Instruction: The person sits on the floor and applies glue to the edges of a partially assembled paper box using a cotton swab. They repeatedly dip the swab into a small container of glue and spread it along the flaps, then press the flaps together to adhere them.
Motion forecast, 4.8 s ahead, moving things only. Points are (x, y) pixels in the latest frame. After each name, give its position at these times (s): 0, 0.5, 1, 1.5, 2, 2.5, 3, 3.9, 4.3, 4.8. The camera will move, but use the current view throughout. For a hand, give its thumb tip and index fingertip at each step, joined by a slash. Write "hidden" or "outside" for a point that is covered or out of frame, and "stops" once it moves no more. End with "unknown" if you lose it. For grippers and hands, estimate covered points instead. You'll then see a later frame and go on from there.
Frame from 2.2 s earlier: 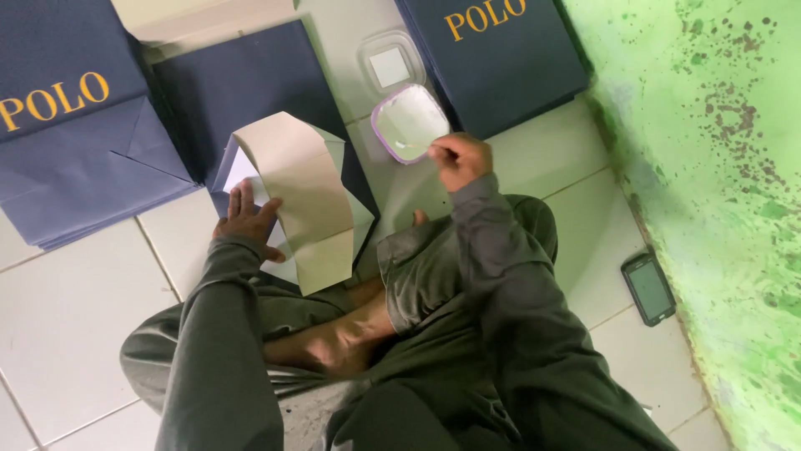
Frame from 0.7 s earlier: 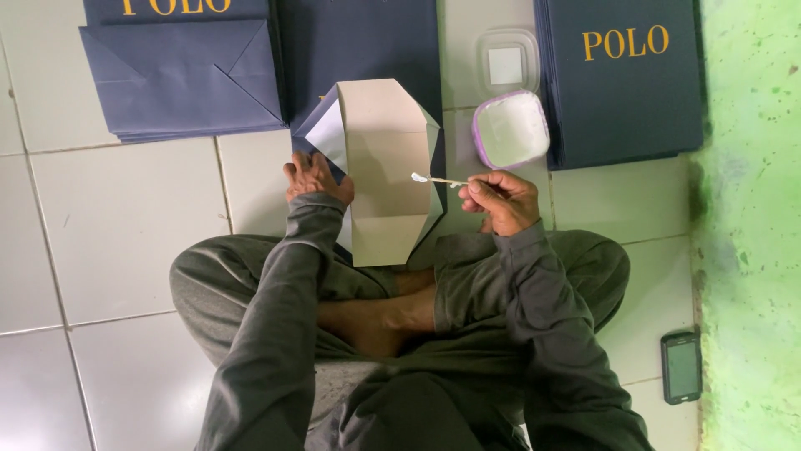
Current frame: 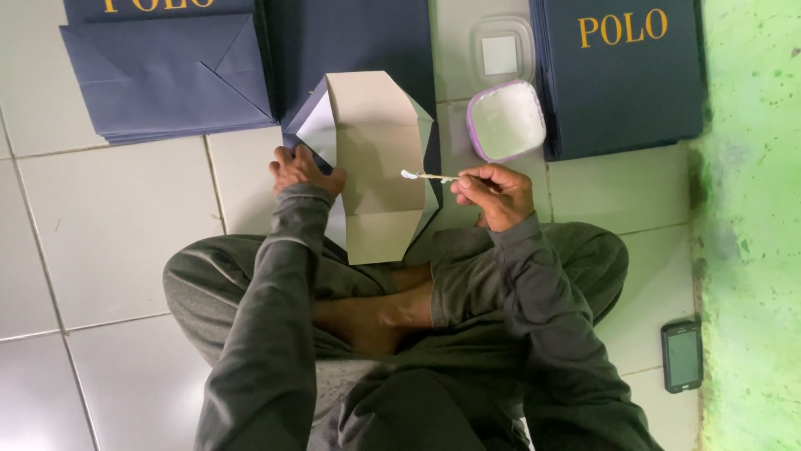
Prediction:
thin glue swab: (432, 177) (374, 169) (354, 164) (353, 174) (351, 168) (346, 188) (348, 196) (343, 169) (351, 195) (355, 195)
right hand: (460, 177)/(464, 170) (389, 169)/(384, 169) (374, 168)/(363, 171) (378, 182)/(362, 185) (373, 175)/(360, 177) (369, 188)/(359, 199) (368, 195)/(361, 206) (364, 174)/(352, 180) (373, 200)/(363, 206) (376, 201)/(366, 207)

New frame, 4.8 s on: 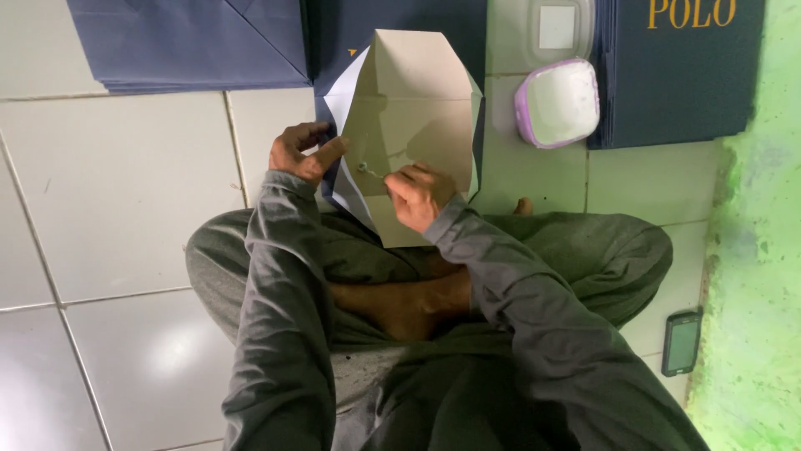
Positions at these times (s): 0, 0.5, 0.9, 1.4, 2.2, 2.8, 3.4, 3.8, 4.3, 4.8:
thin glue swab: (376, 174) (380, 165) (375, 147) (370, 150) (412, 176) (520, 157) (511, 159) (485, 167) (448, 154) (424, 138)
left hand: (346, 140)/(325, 125) (345, 141)/(326, 124) (347, 142)/(328, 126) (347, 142)/(325, 125) (335, 137)/(321, 126) (338, 173)/(333, 127) (351, 172)/(344, 127) (355, 174)/(353, 128) (369, 174)/(373, 134) (378, 167)/(378, 127)
right hand: (398, 182)/(387, 188) (403, 176)/(396, 187) (394, 159)/(387, 165) (394, 160)/(381, 166) (437, 184)/(427, 187) (533, 174)/(540, 169) (527, 173)/(534, 171) (504, 182)/(508, 177) (468, 172)/(464, 161) (441, 154)/(430, 155)

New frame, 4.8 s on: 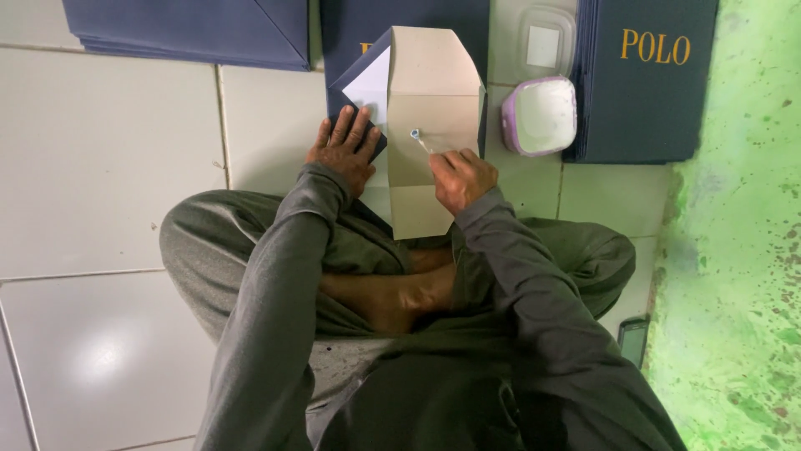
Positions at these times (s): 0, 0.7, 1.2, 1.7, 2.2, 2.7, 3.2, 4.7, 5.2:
thin glue swab: (424, 144) (424, 146) (424, 154) (428, 147) (426, 147) (425, 139) (426, 126) (419, 133) (417, 148)
right hand: (440, 162)/(429, 161) (441, 166)/(432, 170) (436, 170)/(432, 177) (446, 162)/(437, 166) (433, 165)/(437, 175) (439, 154)/(435, 162) (439, 143)/(440, 154) (434, 152)/(439, 163) (436, 167)/(436, 180)

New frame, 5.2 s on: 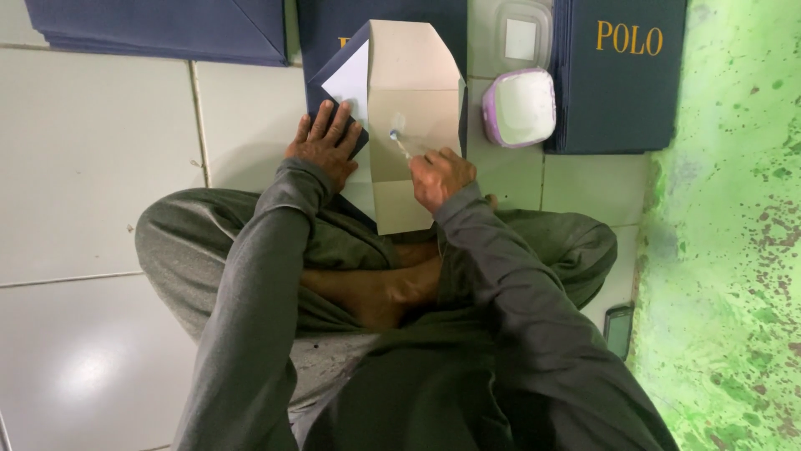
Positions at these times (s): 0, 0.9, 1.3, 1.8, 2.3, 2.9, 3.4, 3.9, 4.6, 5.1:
thin glue swab: (403, 147) (410, 157) (409, 160) (417, 161) (444, 170) (462, 173) (458, 178) (454, 129) (449, 145) (449, 129)
right hand: (423, 166)/(423, 178) (419, 172)/(426, 183) (425, 176)/(428, 192) (433, 174)/(433, 187) (462, 184)/(459, 192) (487, 191)/(481, 193) (472, 190)/(471, 190) (455, 149)/(462, 166) (449, 170)/(458, 182) (455, 150)/(459, 160)

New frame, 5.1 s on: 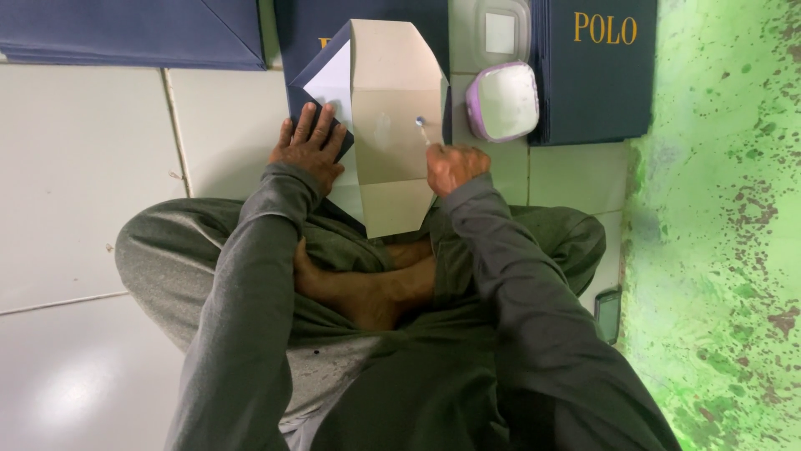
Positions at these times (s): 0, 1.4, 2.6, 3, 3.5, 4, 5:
right hand: (433, 156)/(438, 165) (445, 148)/(443, 164) (420, 188)/(423, 190) (436, 159)/(428, 168) (452, 170)/(444, 170) (441, 157)/(435, 153) (447, 157)/(438, 153)

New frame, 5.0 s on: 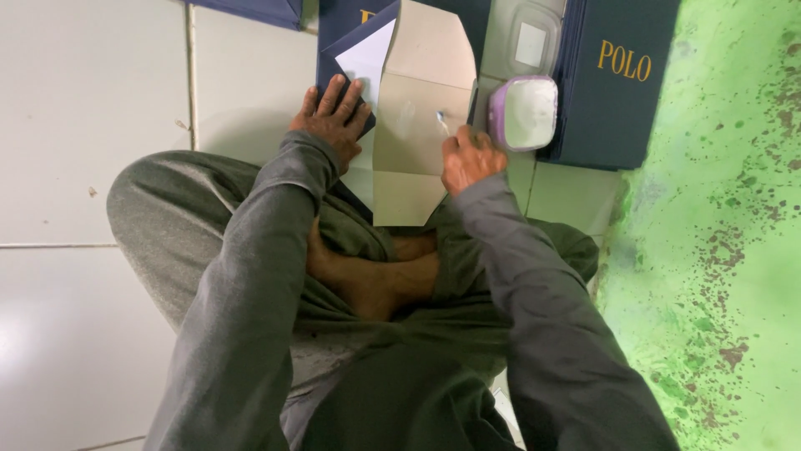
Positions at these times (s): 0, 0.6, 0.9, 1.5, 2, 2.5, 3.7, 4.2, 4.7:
navy paper bag with open cardboard-lined base: (404, 118) (403, 115) (404, 116) (404, 116) (404, 115) (402, 118) (379, 127) stops
thin glue swab: (446, 127) (446, 130) (442, 147) (442, 143) (444, 136) (446, 132) (510, 139) (516, 146) (516, 146)
left hand: (361, 147)/(369, 104) (361, 146)/(368, 103) (359, 146)/(369, 103) (359, 146)/(369, 103) (358, 144)/(368, 102) (357, 146)/(366, 103) (333, 160)/(343, 115) (335, 163)/(348, 114) (337, 166)/(352, 113)
right hand: (468, 159)/(460, 154) (459, 162)/(455, 159) (462, 175)/(458, 174) (463, 174)/(458, 174) (462, 170)/(457, 168) (459, 167)/(456, 167) (531, 158)/(537, 150) (430, 151)/(454, 116) (408, 153)/(436, 107)

